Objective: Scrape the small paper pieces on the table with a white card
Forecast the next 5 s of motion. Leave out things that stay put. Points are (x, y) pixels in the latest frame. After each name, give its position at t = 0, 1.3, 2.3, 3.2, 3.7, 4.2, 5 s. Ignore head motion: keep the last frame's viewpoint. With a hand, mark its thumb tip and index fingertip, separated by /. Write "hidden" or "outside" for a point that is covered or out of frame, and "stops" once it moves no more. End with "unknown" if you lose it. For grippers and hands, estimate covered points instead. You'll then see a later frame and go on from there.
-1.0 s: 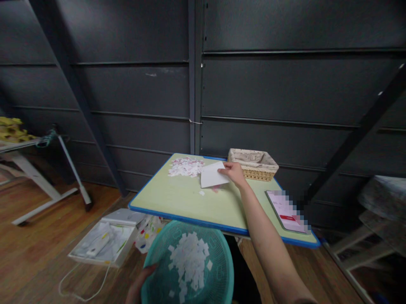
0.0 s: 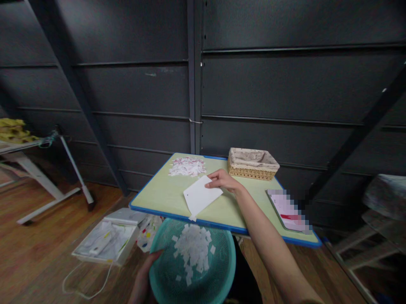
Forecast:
white card: (202, 195) (208, 178) (218, 174) (220, 174) (209, 168) (206, 169) (208, 174)
right hand: (207, 189)/(203, 186) (213, 174)/(210, 172) (224, 170)/(222, 170) (226, 170)/(223, 169) (215, 167)/(214, 163) (212, 168)/(211, 164) (213, 171)/(210, 168)

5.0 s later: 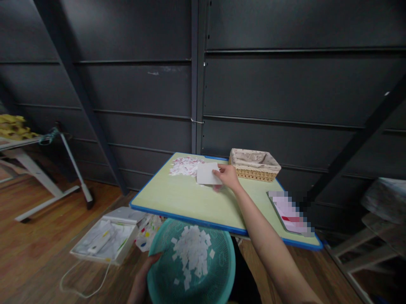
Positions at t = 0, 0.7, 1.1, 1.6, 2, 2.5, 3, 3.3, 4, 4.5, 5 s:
white card: (209, 174) (211, 174) (210, 175) (208, 177) (208, 176) (206, 177) (205, 180) (202, 189) (198, 195) (208, 168) (202, 172)
small white paper piece: (198, 187) (195, 187) (193, 188) (193, 188) (192, 189) (193, 191) (192, 196) (191, 208) hidden hidden hidden
right hand: (214, 171)/(211, 168) (217, 172)/(214, 168) (216, 172)/(214, 168) (215, 173)/(213, 170) (214, 172)/(212, 169) (212, 173)/(209, 170) (211, 177)/(208, 175) (208, 184)/(205, 182) (207, 189)/(202, 185) (215, 167)/(213, 165) (208, 171)/(206, 169)

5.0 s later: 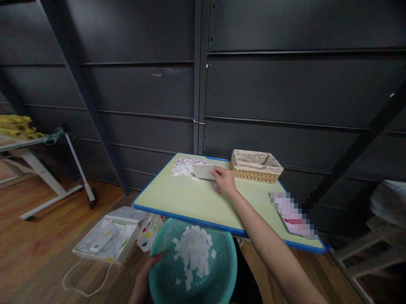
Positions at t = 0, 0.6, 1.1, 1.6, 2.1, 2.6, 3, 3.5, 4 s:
white card: (204, 172) (199, 174) (204, 174) (207, 176) (207, 179) (205, 179) (200, 192) (205, 176) (205, 170)
small white paper piece: hidden hidden (196, 186) (195, 191) (194, 194) (193, 193) (190, 212) hidden hidden
right hand: (210, 171)/(208, 170) (206, 174)/(203, 171) (213, 171)/(210, 170) (214, 171)/(212, 170) (214, 173)/(212, 172) (212, 174)/(210, 172) (205, 185)/(204, 186) (213, 172)/(211, 170) (212, 170)/(210, 166)

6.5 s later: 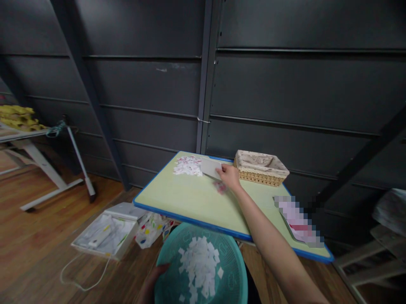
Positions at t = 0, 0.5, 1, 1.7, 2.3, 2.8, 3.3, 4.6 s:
white card: (211, 169) (207, 171) (212, 173) (206, 196) (212, 168) (208, 169) (208, 168) (205, 171)
teal plastic basin: hidden (200, 269) (196, 266) (193, 262) (194, 264) stops
right hand: (217, 169)/(217, 173) (214, 171)/(215, 176) (220, 172)/(219, 173) (212, 191)/(215, 190) (220, 167)/(218, 166) (217, 168)/(215, 168) (216, 168)/(214, 168) (214, 169)/(211, 168)

